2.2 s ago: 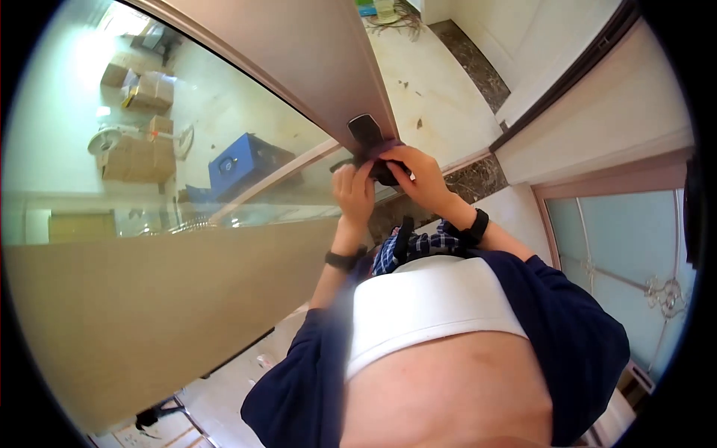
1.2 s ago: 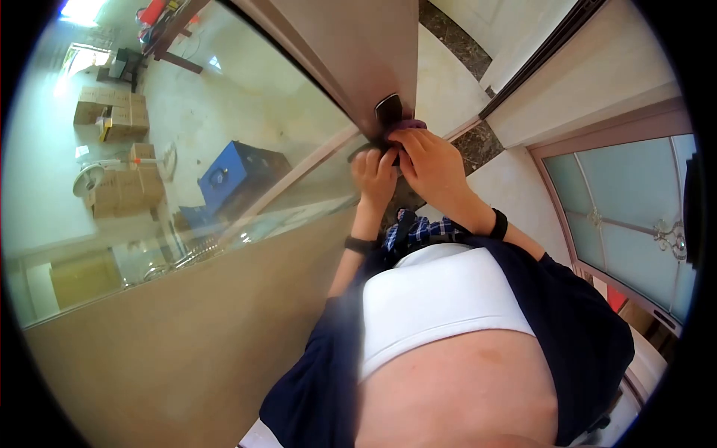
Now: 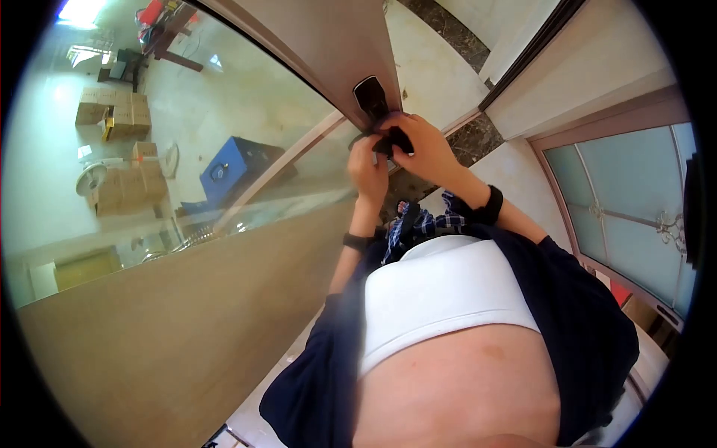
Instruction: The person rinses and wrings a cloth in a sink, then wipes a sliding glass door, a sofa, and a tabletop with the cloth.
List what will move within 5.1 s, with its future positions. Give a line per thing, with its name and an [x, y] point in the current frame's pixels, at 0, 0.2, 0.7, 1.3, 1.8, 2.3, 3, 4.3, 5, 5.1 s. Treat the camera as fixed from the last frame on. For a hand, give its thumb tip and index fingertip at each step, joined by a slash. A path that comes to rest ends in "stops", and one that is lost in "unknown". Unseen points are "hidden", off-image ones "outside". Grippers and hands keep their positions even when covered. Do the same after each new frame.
purple and black cloth: [390, 137] [392, 144] [384, 138] [386, 133] [388, 136] [399, 131] [384, 96] [360, 69] [364, 83] [368, 103]
left hand: [379, 150]/[377, 138] [377, 154]/[373, 142] [372, 155]/[367, 141] [375, 150]/[363, 135] [374, 156]/[359, 144] [391, 146]/[389, 126] [396, 112]/[375, 87] [398, 98]/[371, 73] [394, 109]/[367, 85] [392, 126]/[368, 105]
right hand: [399, 148]/[387, 126] [400, 164]/[387, 142] [389, 164]/[383, 124] [392, 162]/[386, 126] [405, 158]/[398, 126] [410, 128]/[409, 106] [402, 78]/[410, 61] [394, 42]/[400, 23] [378, 70]/[386, 52] [379, 92]/[386, 77]

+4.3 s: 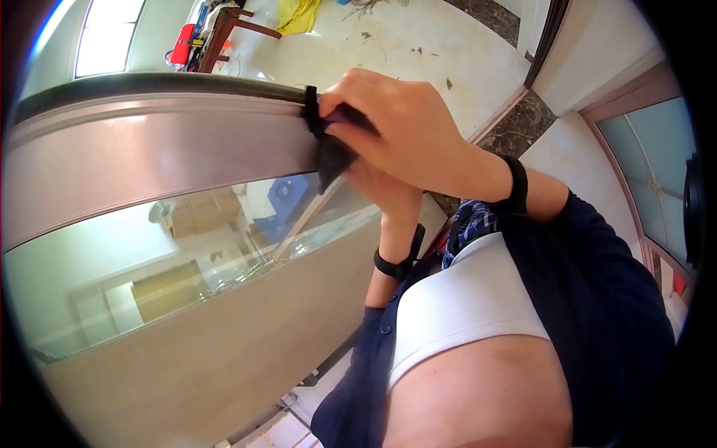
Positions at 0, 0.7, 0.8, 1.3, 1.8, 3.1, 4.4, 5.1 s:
purple and black cloth: [338, 140] [352, 144] [369, 150] [190, 162] [383, 154] [506, 250] [515, 352] [478, 336]
left hand: [397, 137]/[363, 123] [399, 146]/[367, 130] [407, 155]/[381, 139] [289, 147]/[235, 127] [419, 158]/[407, 141] [509, 262]/[504, 248] [508, 364]/[508, 357] outside
right hand: [342, 127]/[337, 110] [345, 147]/[343, 132] [363, 153]/[363, 141] [146, 181]/[116, 179] [377, 159]/[374, 155] [504, 244]/[499, 238] [512, 346]/[508, 343] [472, 335]/[470, 328]

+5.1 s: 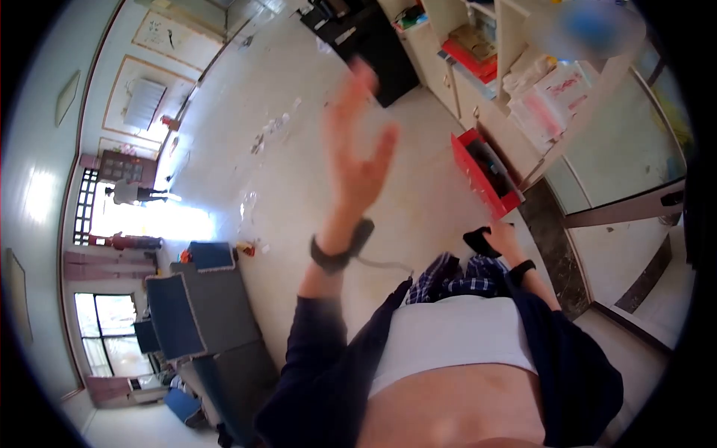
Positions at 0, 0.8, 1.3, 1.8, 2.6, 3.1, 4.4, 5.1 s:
purple and black cloth: [481, 241] [422, 194] [369, 147] [310, 87] [296, 76] [294, 57] [291, 23] [298, 28]
left hand: [398, 144]/[368, 100] [171, 144]/[123, 157] [321, 159]/[322, 147] [321, 107]/[321, 93] [296, 82]/[299, 79] [290, 62]/[291, 63] [287, 22]/[290, 23] [294, 27]/[298, 26]
right hand: [485, 233]/[490, 230] [421, 182]/[428, 180] [370, 136]/[375, 137] [302, 83]/[302, 79] [301, 63]/[307, 63] [301, 47]/[306, 47] [312, 28]/[316, 25] [318, 29]/[322, 23]

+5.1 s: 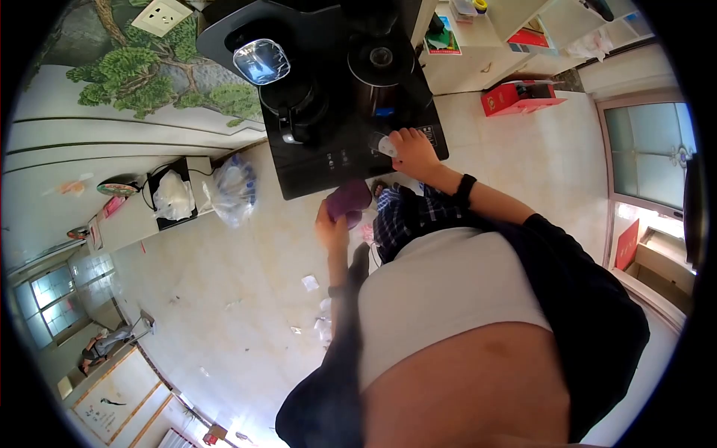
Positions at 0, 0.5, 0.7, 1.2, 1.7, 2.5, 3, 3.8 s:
purple and black cloth: [348, 202] [351, 211] [345, 201] [361, 187] [405, 165] [392, 183] [363, 206] [355, 195]
small white remote control: [385, 146] [412, 195] [415, 197] [450, 147] [463, 133] [449, 119] [451, 108] outside
left hand: [337, 210]/[337, 200] [338, 220]/[338, 210] [337, 208]/[334, 198] [357, 189]/[347, 178] [411, 161]/[405, 157] [384, 187]/[381, 183] [366, 205]/[362, 196] [340, 193]/[336, 189]
right hand: [396, 156]/[396, 138] [434, 199]/[432, 187] [435, 201]/[430, 190] [465, 148]/[456, 148] [477, 132]/[469, 132] [466, 119]/[456, 119] [468, 109]/[460, 107] outside

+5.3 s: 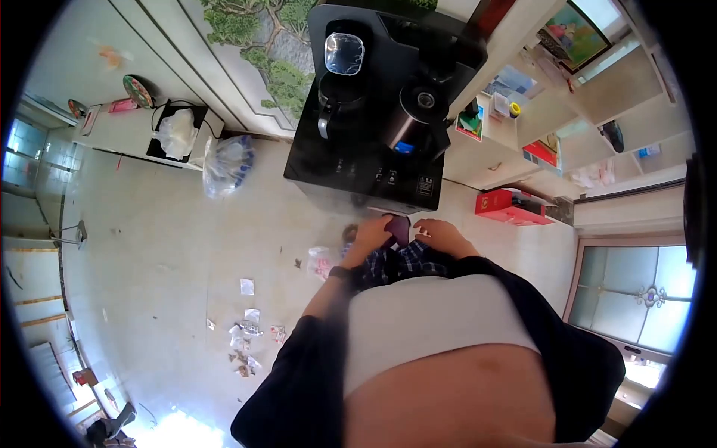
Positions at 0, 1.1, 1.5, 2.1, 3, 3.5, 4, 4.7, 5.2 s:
purple and black cloth: [397, 230] [440, 311] [415, 365] [406, 421] [386, 421] [383, 426] [419, 442] outside outside
left hand: [388, 233]/[390, 217] [442, 328]/[434, 313] [416, 377]/[403, 369] [411, 425]/[401, 425] [400, 425]/[399, 427] [397, 432]/[395, 433] outside outside outside
right hand: [416, 238]/[416, 228] [448, 300]/[444, 294] [426, 353]/[420, 351] [407, 415]/[402, 414] [370, 418]/[369, 417] [369, 418]/[369, 417] [402, 437]/[401, 434] outside outside

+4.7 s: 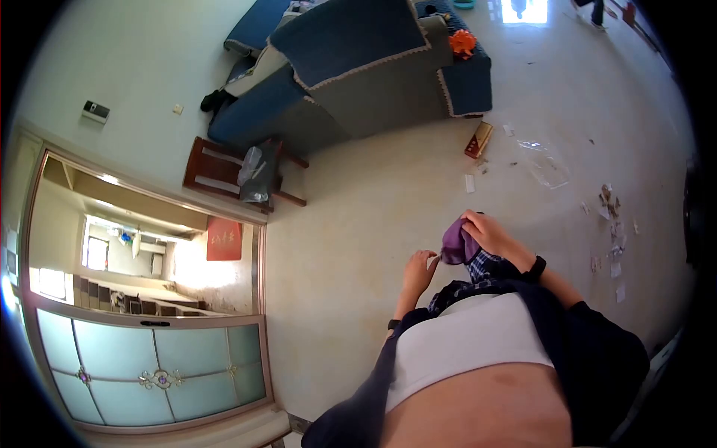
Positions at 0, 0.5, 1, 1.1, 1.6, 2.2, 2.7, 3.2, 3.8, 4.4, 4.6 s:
purple and black cloth: [457, 242] [361, 183] [363, 129] [358, 119] [339, 99] [372, 67] [425, 44] [431, 25] [431, 27] [451, 25] [441, 25]
left hand: [438, 259]/[433, 254] [374, 190]/[363, 182] [376, 140]/[371, 133] [368, 131]/[365, 124] [341, 111]/[340, 107] [369, 77]/[370, 77] [423, 42]/[423, 48] [433, 23]/[432, 30] [436, 29]/[428, 24] [448, 26]/[441, 25] [438, 25]/[430, 23]
right hand: [464, 225]/[466, 222] [358, 168]/[359, 169] [358, 116]/[360, 119] [350, 105]/[353, 107] [336, 83]/[337, 82] [375, 47]/[376, 50] [423, 35]/[429, 35] [430, 16]/[434, 15] [428, 20]/[428, 18] [441, 17]/[443, 17] [435, 17]/[436, 16]

